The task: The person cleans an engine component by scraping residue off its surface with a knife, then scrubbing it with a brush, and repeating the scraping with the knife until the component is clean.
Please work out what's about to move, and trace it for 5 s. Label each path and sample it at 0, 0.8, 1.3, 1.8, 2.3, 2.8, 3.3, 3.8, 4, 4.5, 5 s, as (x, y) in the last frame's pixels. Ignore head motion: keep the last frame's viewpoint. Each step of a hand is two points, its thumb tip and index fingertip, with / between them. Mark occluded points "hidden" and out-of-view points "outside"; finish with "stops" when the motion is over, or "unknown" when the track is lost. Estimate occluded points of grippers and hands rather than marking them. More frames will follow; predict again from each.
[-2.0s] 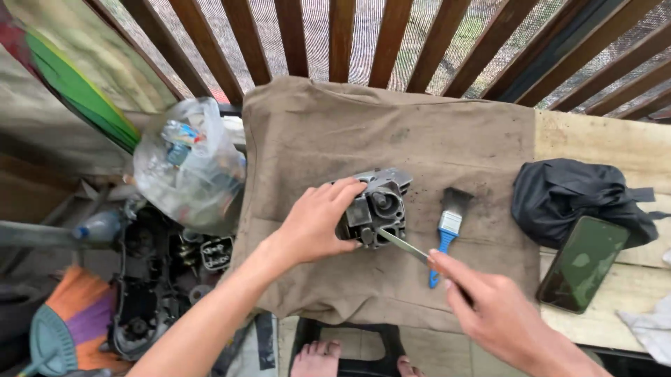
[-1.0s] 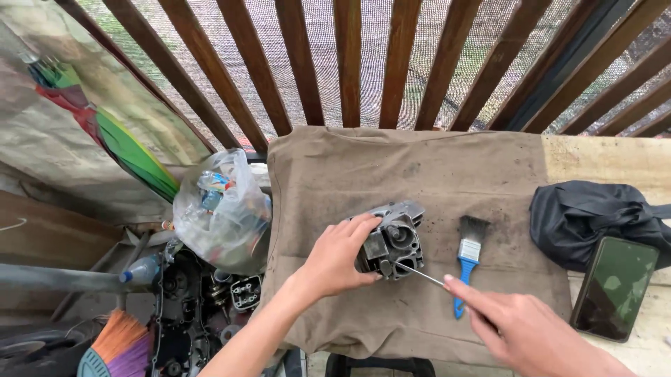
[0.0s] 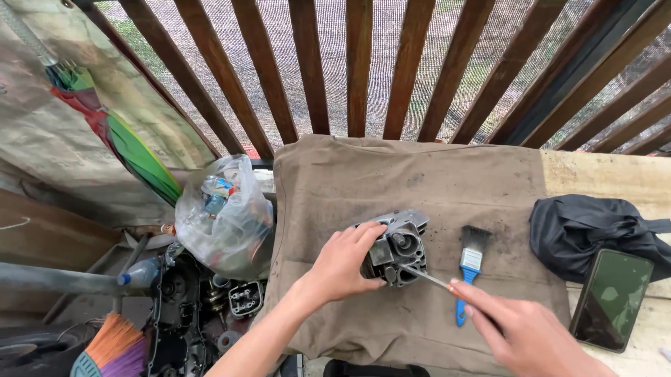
grey metal engine cylinder head: (393, 249) (393, 252) (394, 255) (396, 249) (404, 257) (402, 253) (401, 255) (402, 254) (404, 254) stops
right hand: (470, 321)/(448, 283) (473, 312)/(453, 282) (473, 306)/(450, 269) (472, 316)/(450, 261) (488, 311)/(463, 274) (471, 303)/(444, 263) (465, 312)/(448, 268) (479, 312)/(454, 285) (476, 309)/(450, 277) (475, 313)/(449, 286) (478, 307)/(457, 279)

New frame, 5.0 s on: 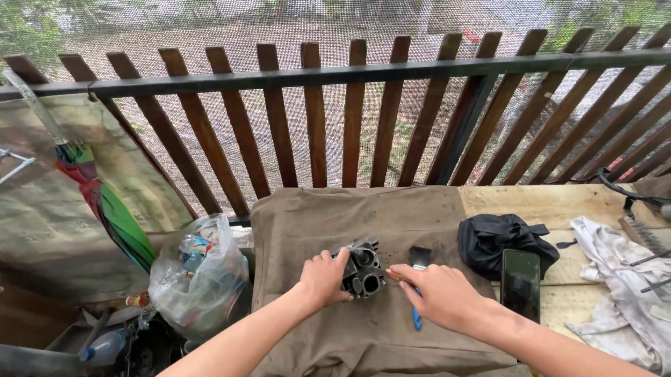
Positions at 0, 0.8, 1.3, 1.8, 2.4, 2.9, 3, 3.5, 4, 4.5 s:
right hand: (405, 284)/(391, 270) (414, 289)/(403, 273) (416, 288)/(402, 271) (410, 286)/(391, 269) (408, 285)/(392, 271) (408, 281)/(390, 265) (409, 282)/(392, 267) (413, 284)/(399, 273) (412, 286)/(396, 277) (410, 300)/(391, 278)

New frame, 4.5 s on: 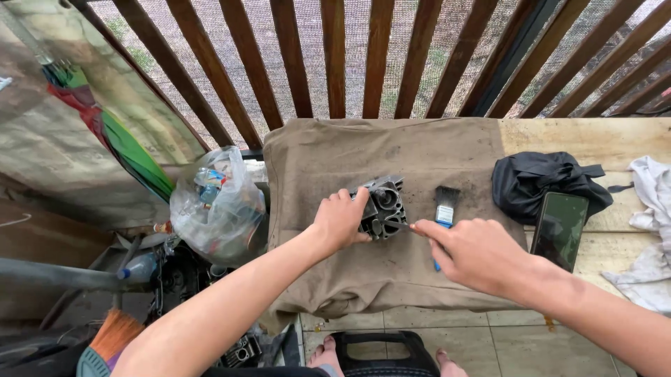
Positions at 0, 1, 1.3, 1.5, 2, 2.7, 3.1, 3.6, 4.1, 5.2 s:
knife with orange handle: (415, 228) (417, 223) (416, 245) (419, 221) (417, 228) (410, 231) (416, 220) (413, 230) (410, 239) (417, 223)
right hand: (435, 249)/(415, 224) (438, 246)/(421, 214) (435, 259)/(416, 234) (439, 246)/(420, 218) (433, 244)/(413, 223) (431, 249)/(415, 220) (436, 245)/(420, 212) (439, 251)/(418, 217) (441, 263)/(412, 224) (436, 244)/(423, 222)

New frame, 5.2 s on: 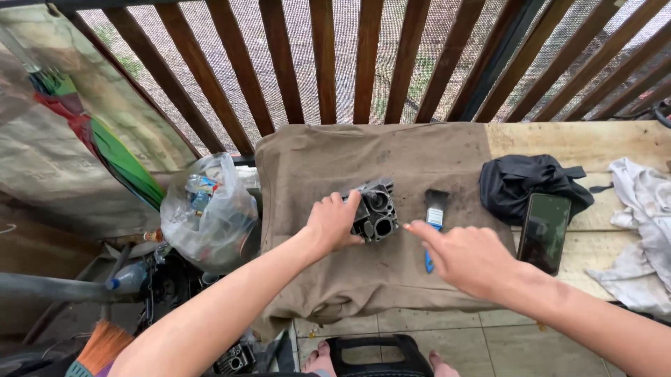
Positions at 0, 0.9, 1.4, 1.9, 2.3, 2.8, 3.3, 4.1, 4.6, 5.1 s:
knife with orange handle: (409, 227) (411, 225) (405, 232) (405, 241) (408, 220) (409, 230) (404, 236) (399, 238) (394, 239) (400, 237)
right hand: (427, 247)/(414, 226) (430, 254)/(411, 227) (427, 248)/(412, 227) (425, 251)/(408, 230) (422, 233)/(405, 223) (425, 245)/(411, 232) (416, 260)/(424, 250) (416, 261)/(423, 254) (413, 257)/(419, 251) (420, 264)/(427, 260)

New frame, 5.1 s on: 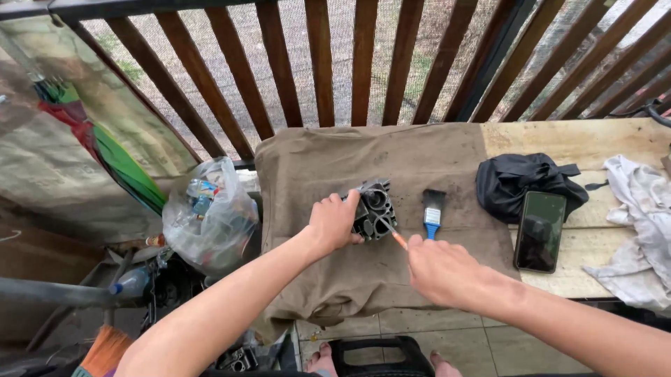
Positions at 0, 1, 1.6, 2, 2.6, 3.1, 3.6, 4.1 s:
knife with orange handle: (397, 238) (408, 228) (403, 230) (401, 242) (410, 230) (409, 223) (411, 228) (414, 227)
right hand: (418, 264)/(425, 260) (416, 237)/(430, 237) (412, 248)/(427, 244) (415, 252)/(431, 246) (420, 251)/(438, 248) (423, 240)/(439, 237) stops

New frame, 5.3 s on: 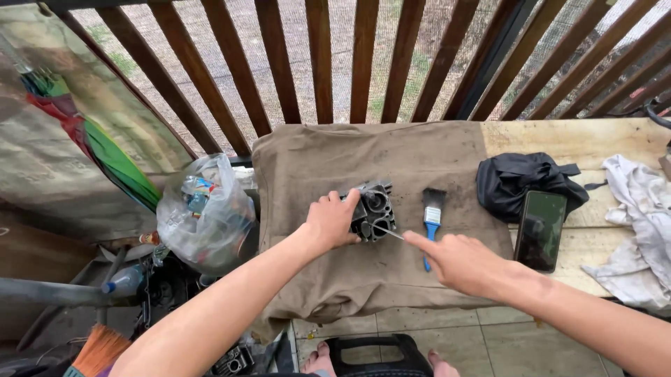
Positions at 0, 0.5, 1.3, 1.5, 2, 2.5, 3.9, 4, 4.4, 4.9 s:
knife with orange handle: (409, 240) (412, 224) (409, 235) (408, 238) (409, 226) (405, 240) (409, 224) (408, 232) (406, 238) (412, 226)
right hand: (432, 259)/(407, 233) (431, 251)/(408, 225) (433, 258)/(406, 231) (434, 264)/(405, 234) (437, 248)/(414, 222) (435, 261)/(402, 230) (425, 235)/(434, 230) (421, 248)/(428, 244) (426, 253)/(426, 242) (434, 252)/(414, 232)

